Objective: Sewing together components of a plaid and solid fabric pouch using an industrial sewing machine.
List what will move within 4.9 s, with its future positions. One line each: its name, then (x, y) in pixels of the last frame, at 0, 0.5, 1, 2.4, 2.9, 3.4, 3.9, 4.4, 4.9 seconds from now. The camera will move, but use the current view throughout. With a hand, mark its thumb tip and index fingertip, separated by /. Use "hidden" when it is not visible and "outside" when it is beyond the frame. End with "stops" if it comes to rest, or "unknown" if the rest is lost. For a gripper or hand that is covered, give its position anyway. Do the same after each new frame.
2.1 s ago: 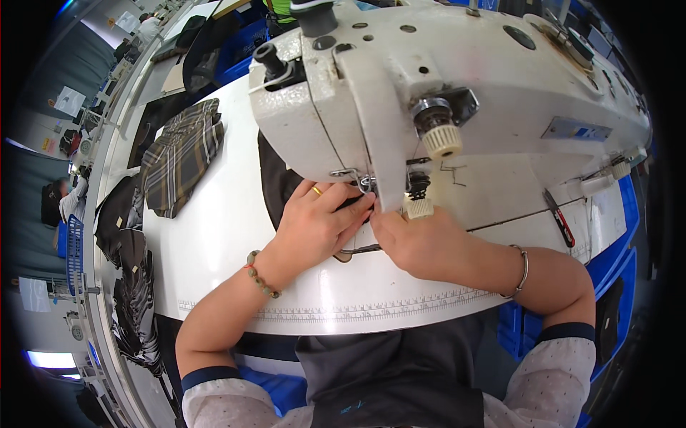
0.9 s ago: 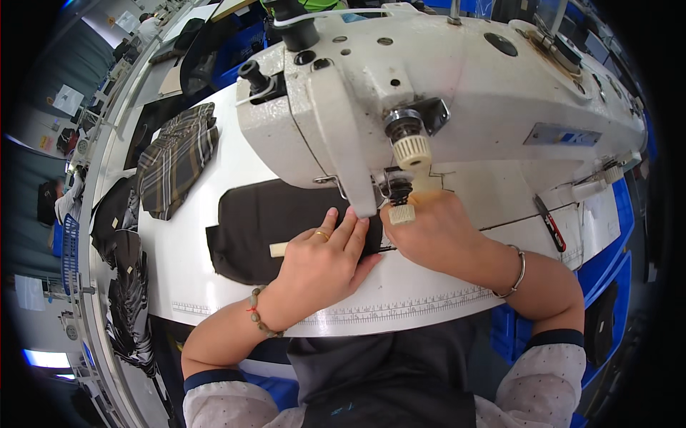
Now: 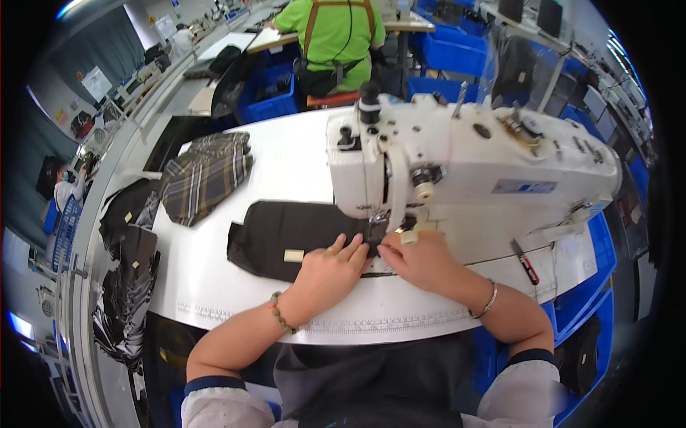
dark pouch panel with sticker: (300, 235) (415, 351) (561, 393) (558, 393) hidden hidden hidden hidden hidden
plaid fabric piece: (204, 179) (204, 179) (204, 179) (204, 179) (204, 179) (198, 173) (282, 260) (287, 264) (298, 275)
left hand: (364, 262)/(362, 247) (326, 315)/(323, 303) (272, 264)/(264, 250) (271, 278)/(270, 267) (239, 239)/(231, 224) (209, 189)/(208, 191) (333, 316)/(324, 308) (222, 276)/(211, 268) (150, 262)/(150, 262)
right hand: (383, 252)/(389, 251) (416, 318)/(408, 309) (563, 406)/(571, 397) (491, 321)/(491, 313) (348, 316)/(368, 308) (354, 311)/(368, 305) (362, 271)/(366, 252) (359, 275)/(359, 264) (362, 272)/(360, 245)

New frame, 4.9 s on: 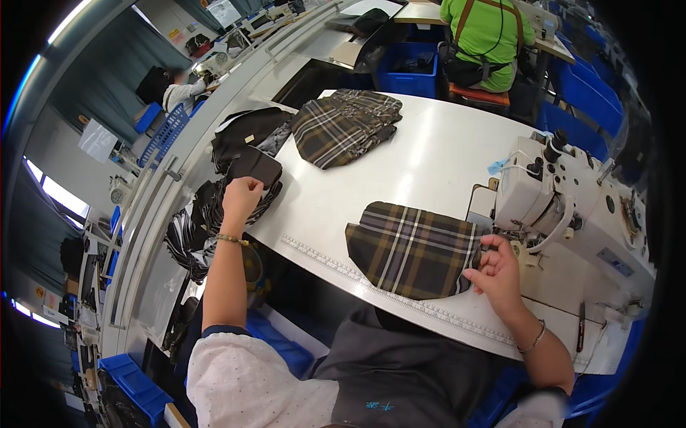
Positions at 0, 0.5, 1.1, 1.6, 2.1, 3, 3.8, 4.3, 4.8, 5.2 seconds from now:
plaid fabric piece: (414, 250) (405, 262) (400, 263) hidden hidden hidden hidden hidden hidden hidden
solid dark fabric piece with sticker: (253, 169) (250, 167) (225, 212) (415, 299) (414, 296) (433, 289) (448, 297) (444, 301) (441, 307) (442, 308)
left hand: (260, 186)/(259, 186) (257, 185)/(251, 189) (208, 155)/(203, 179) (468, 263)/(453, 262) (412, 279)/(416, 269) (456, 264)/(448, 259) (453, 276)/(437, 269) (460, 282)/(460, 270) (455, 290)/(457, 284) (455, 291)/(458, 284)
right hand: (467, 270)/(475, 246) (464, 276)/(469, 243) (455, 283)/(454, 273) (457, 275)/(464, 280) (454, 291)/(459, 288) (473, 298)/(484, 293) (476, 285)/(490, 292) (471, 291)/(486, 296) (471, 289)/(479, 291) (470, 290)/(477, 292)

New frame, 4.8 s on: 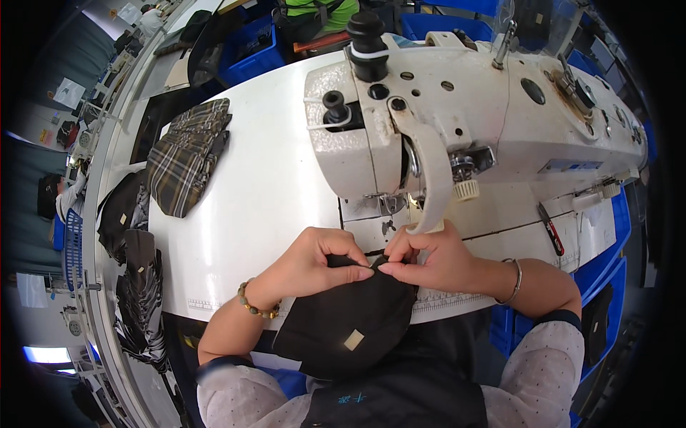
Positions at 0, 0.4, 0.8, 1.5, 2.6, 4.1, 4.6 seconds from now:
solid dark fabric piece with sticker: (347, 319) (349, 319) (346, 320) (331, 305) (302, 233) (293, 212) (281, 216)
left hand: (366, 278)/(366, 270) (367, 279)/(367, 269) (366, 268)/(363, 263) (346, 241)/(339, 243) (364, 179)/(375, 157) (338, 240)/(360, 202) (348, 222)/(362, 205)
right hand: (385, 269)/(397, 265) (385, 270)/(395, 266) (383, 277)/(390, 269) (383, 265)/(393, 265) (395, 229)/(380, 215) (395, 225)/(390, 215) (391, 251)/(389, 246)

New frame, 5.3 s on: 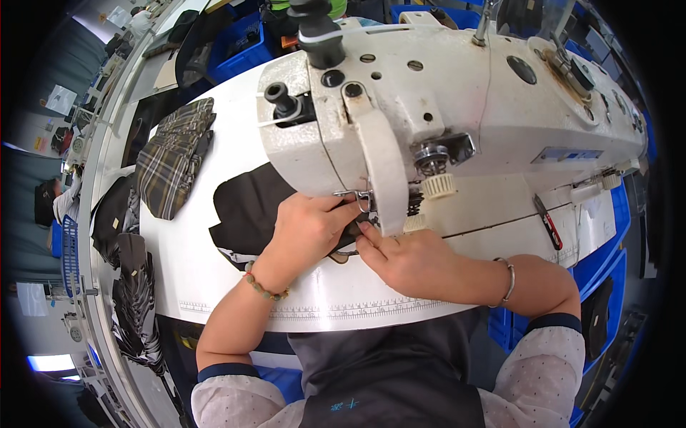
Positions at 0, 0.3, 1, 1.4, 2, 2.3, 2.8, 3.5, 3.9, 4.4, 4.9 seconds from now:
plaid fabric piece: hidden hidden hidden hidden hidden hidden hidden (253, 242) (280, 259) (317, 281) (353, 300)
solid dark fabric piece with sticker: (263, 212) (261, 214) (263, 215) (264, 218) (260, 220) (269, 226) (265, 227) (285, 221) (288, 228) (284, 219) (286, 221)
left hand: (343, 218)/(356, 205) (345, 210)/(349, 199) (344, 225)/(359, 213) (344, 229)/(359, 216) (341, 228)/(359, 219) (345, 230)/(367, 214) (340, 226)/(355, 206) (346, 235)/(353, 223) (353, 226)/(356, 218) (341, 253)/(359, 230) (356, 247)/(365, 231)
right hand: (384, 259)/(371, 240) (385, 240)/(376, 225) (384, 255)/(374, 240) (385, 256)/(378, 243) (384, 253)/(373, 241) (387, 250)/(378, 236) (378, 246)/(369, 233) (374, 267)/(363, 246) (372, 278)/(371, 251) (369, 267)/(366, 252) (380, 272)/(377, 255)

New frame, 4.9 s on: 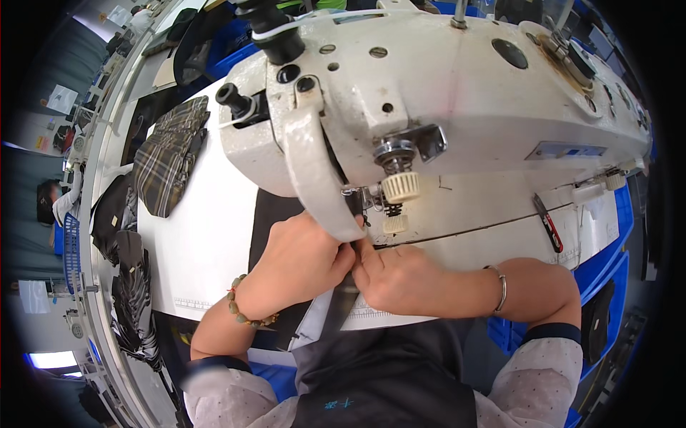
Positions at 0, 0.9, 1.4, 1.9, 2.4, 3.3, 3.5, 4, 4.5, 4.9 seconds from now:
solid dark fabric piece with sticker: (273, 219) (296, 236) (294, 214) (295, 209) (285, 219) (275, 210) (262, 199) (255, 198) (263, 187) (265, 198)
left hand: (343, 246)/(353, 230) (343, 282)/(356, 248) (347, 244)/(350, 228) (319, 257)/(316, 242) (332, 275)/(354, 254) (335, 249)/(356, 232) (327, 225)/(352, 209) (321, 214)/(336, 206) (333, 213)/(343, 202) (334, 238)/(343, 221)
right hand: (370, 272)/(367, 255) (370, 295)/(369, 280) (373, 269)/(371, 256) (355, 257)/(358, 251) (375, 290)/(369, 273) (372, 274)/(362, 254) (369, 258)/(354, 227) (364, 256)/(347, 233) (364, 260)/(345, 240) (362, 261)/(348, 242)

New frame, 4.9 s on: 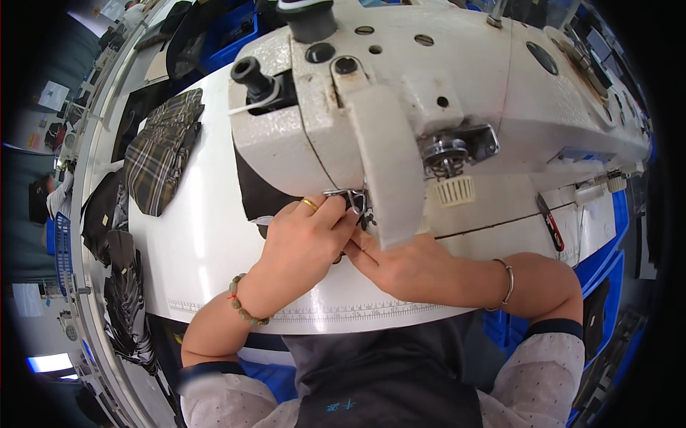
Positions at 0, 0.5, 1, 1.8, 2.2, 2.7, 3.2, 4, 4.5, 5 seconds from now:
solid dark fabric piece with sticker: (266, 195) (262, 194) (253, 195) (260, 213) (258, 214) (285, 233) (338, 304) (338, 293) (322, 300) (300, 292)
left hand: (338, 237)/(348, 220) (342, 235)/(355, 217) (351, 226)/(356, 207) (337, 253)/(353, 231) (343, 241)/(358, 217) (315, 205)/(307, 186) (329, 250)/(306, 218) (338, 255)/(332, 244) (330, 261)/(332, 250) (336, 261)/(342, 251)
right hand: (367, 261)/(354, 241) (367, 261)/(353, 241) (376, 253)/(359, 232) (373, 279)/(361, 255) (376, 265)/(364, 243) (360, 259)/(367, 239) (355, 263)/(372, 245) (365, 260)/(386, 254) (361, 267)/(374, 261) (367, 267)/(365, 262)

